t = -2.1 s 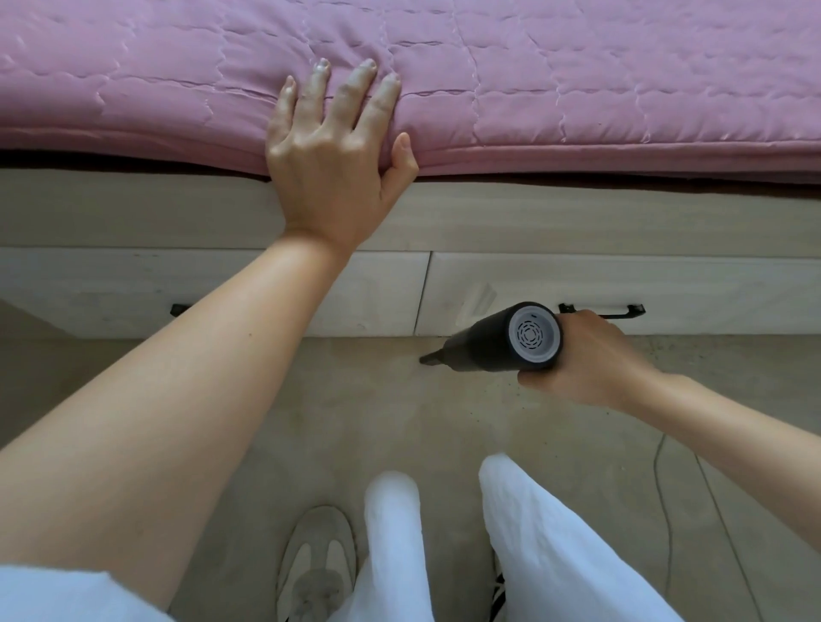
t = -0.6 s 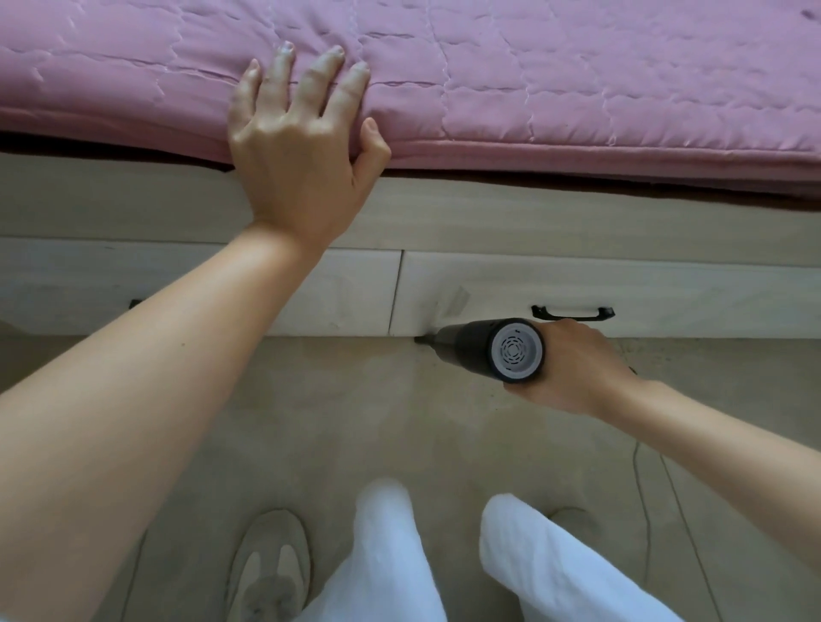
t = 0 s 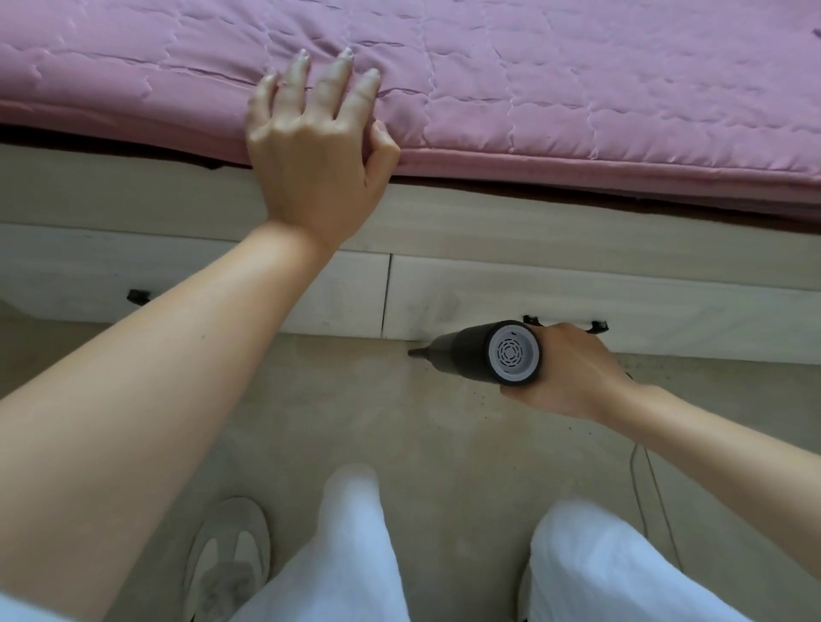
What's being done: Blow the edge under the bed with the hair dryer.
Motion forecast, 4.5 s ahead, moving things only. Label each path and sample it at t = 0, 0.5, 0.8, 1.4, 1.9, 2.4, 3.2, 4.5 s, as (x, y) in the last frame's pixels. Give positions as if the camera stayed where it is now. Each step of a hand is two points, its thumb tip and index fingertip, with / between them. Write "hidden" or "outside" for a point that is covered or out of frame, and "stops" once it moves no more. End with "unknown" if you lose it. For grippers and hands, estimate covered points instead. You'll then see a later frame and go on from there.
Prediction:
black hair dryer with narrow nozzle: (486, 353) (495, 374) (504, 390) (516, 384) (536, 383) (554, 387) (515, 401) (541, 363)
left hand: (359, 116)/(356, 64) (395, 127)/(393, 67) (393, 132)/(394, 67) (380, 133)/(385, 70) stops
right hand: (502, 381)/(504, 358) (524, 402)/(516, 374) (527, 419)/(516, 385) (546, 415)/(557, 399) (571, 411)/(568, 389) (592, 414)/(611, 400) (551, 430)/(549, 411) (563, 396)/(569, 375)

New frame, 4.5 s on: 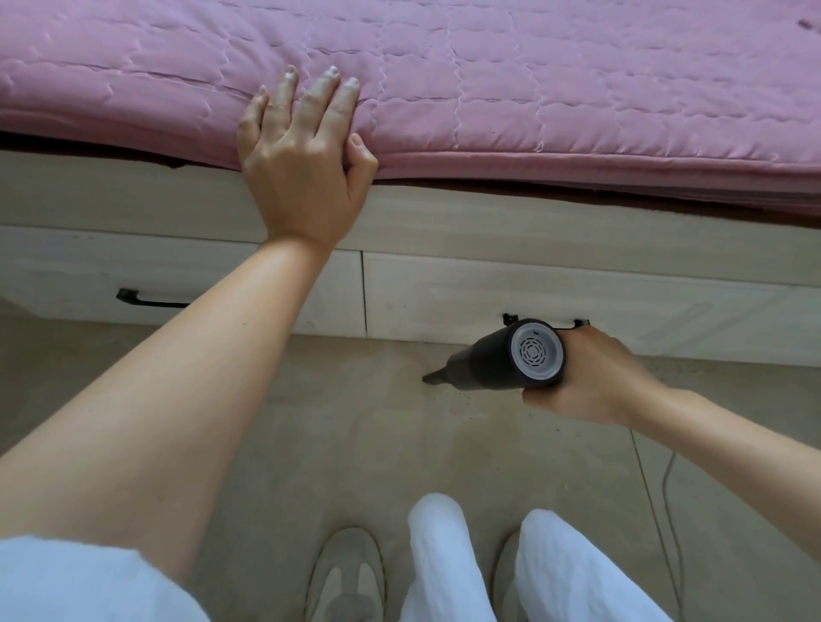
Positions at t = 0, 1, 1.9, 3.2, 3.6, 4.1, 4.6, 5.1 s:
black hair dryer with narrow nozzle: (505, 358) (482, 369) (471, 360) (550, 369) (552, 373) (551, 370) (567, 368) (578, 383)
left hand: (339, 130)/(338, 75) (340, 129)/(341, 77) (339, 127)/(340, 75) (515, 151)/(507, 103) stops
right hand: (528, 391)/(532, 369) (490, 398)/(499, 368) (478, 386)/(484, 355) (569, 398)/(564, 373) (578, 403)/(593, 389) (578, 401)/(588, 385) (590, 399)/(607, 388) (609, 416)/(627, 401)

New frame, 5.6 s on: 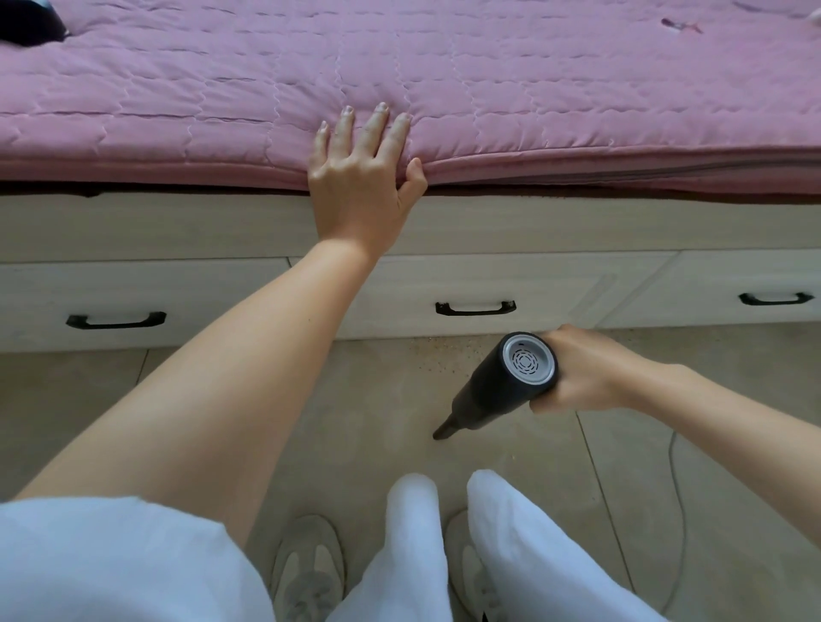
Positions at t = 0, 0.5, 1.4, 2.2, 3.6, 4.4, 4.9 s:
black hair dryer with narrow nozzle: (503, 381) (512, 375) (489, 349) (487, 354) (507, 355) (527, 339) (523, 337)
left hand: (400, 154)/(389, 116) (397, 155)/(389, 116) (402, 144)/(396, 110) (435, 155)/(421, 119) (433, 155)/(426, 117) (430, 155)/(425, 116) (437, 156)/(428, 117)
right hand: (539, 401)/(532, 374) (550, 396)/(553, 374) (496, 372)/(495, 346) (500, 377)/(507, 354) (521, 374)/(524, 352) (540, 360)/(527, 326) (540, 357)/(528, 328)

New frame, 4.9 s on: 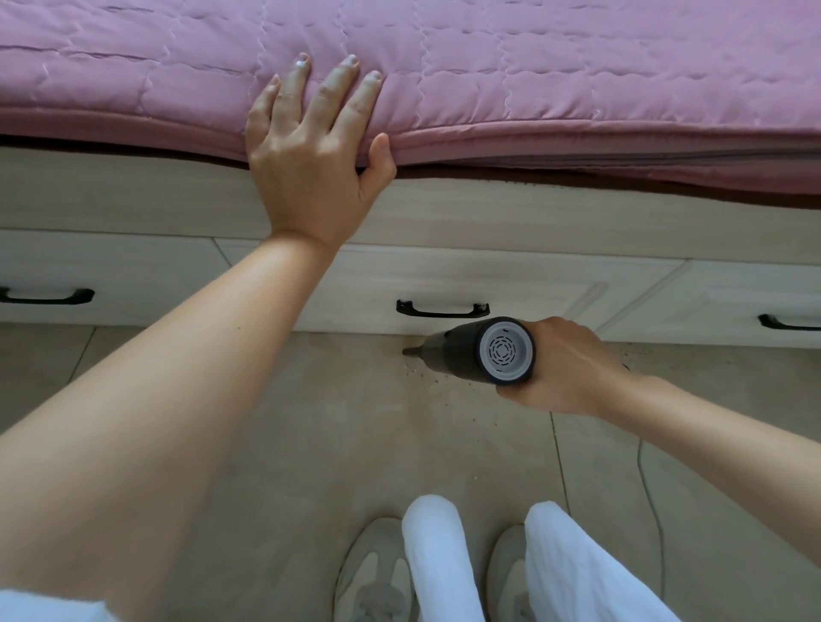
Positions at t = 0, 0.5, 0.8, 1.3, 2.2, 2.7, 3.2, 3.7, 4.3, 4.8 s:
black hair dryer with narrow nozzle: (480, 351) (477, 358) (478, 361) (475, 357) (481, 362) (513, 373) (527, 389) (532, 402) (562, 432) (561, 401)
left hand: (371, 121)/(366, 70) (367, 122)/(363, 72) (367, 122)/(363, 72) (367, 123)/(363, 72) (368, 122)/(361, 74) (361, 123)/(359, 64) (402, 120)/(406, 58) (491, 126)/(479, 71) (486, 132)/(473, 80) (486, 133)/(476, 82)
right hand: (497, 377)/(487, 341) (494, 386)/(483, 345) (499, 392)/(499, 363) (496, 387)/(506, 368) (512, 395)/(525, 377) (540, 406)/(554, 389) (559, 420)/(570, 400) (574, 431)/(579, 402) (611, 460)/(605, 422) (606, 431)/(618, 406)

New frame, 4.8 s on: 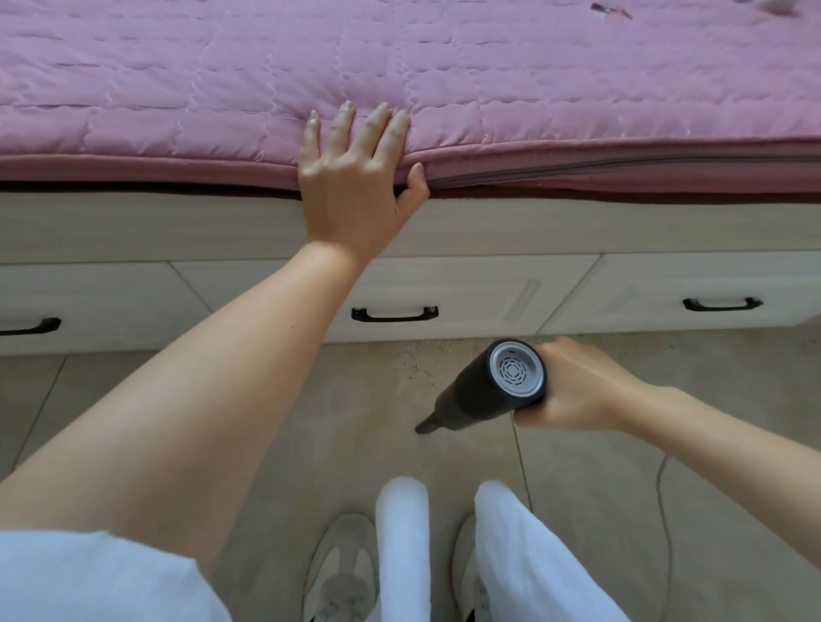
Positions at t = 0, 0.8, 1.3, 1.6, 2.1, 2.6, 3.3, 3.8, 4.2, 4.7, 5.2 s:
black hair dryer with narrow nozzle: (490, 386) (464, 366) (449, 354) (442, 353) (453, 346) (468, 350) (484, 369) (475, 364) (497, 387) (515, 390) (496, 364)
right hand: (528, 408)/(538, 385) (489, 388)/(487, 364) (464, 375)/(455, 342) (449, 374)/(451, 341) (461, 367)/(457, 332) (482, 372)/(473, 341) (508, 391)/(502, 364) (500, 388)/(499, 366) (533, 411)/(533, 386) (555, 416)/(564, 397) (519, 391)/(521, 370)

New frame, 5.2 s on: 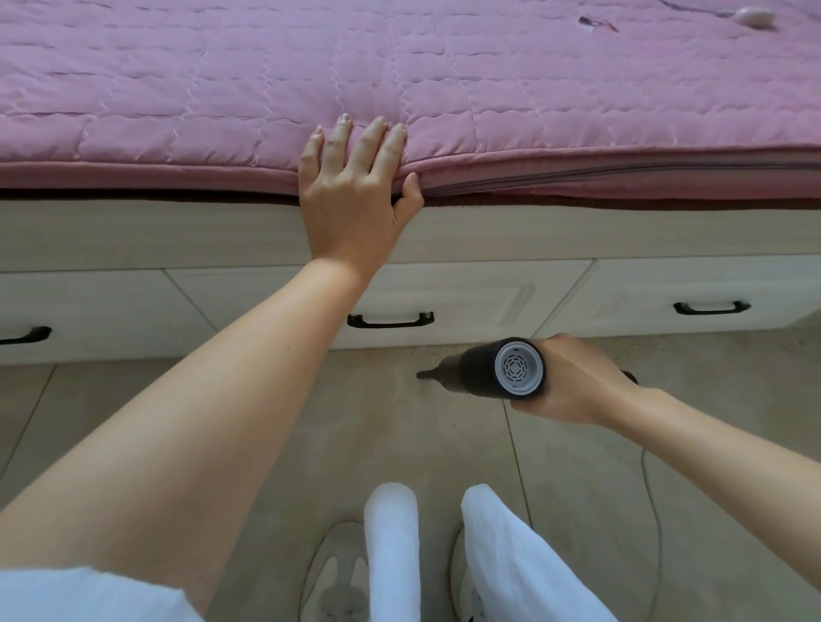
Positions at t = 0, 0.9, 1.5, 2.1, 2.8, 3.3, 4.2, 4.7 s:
black hair dryer with narrow nozzle: (493, 369) (485, 358) (505, 365) (488, 352) (509, 347) (531, 363) (578, 390) (586, 399)
left hand: (395, 163)/(385, 126) (394, 165)/(384, 127) (394, 164)/(384, 127) (393, 165)/(383, 127) (395, 158)/(387, 123) (491, 160)/(479, 119) (492, 173)/(482, 123) (492, 175)/(481, 125)
right hand: (516, 395)/(517, 374) (492, 379)/(493, 349) (520, 386)/(508, 351) (501, 374)/(490, 337) (529, 372)/(534, 352) (557, 387)/(569, 368) (613, 409)/(602, 383) (630, 414)/(621, 387)

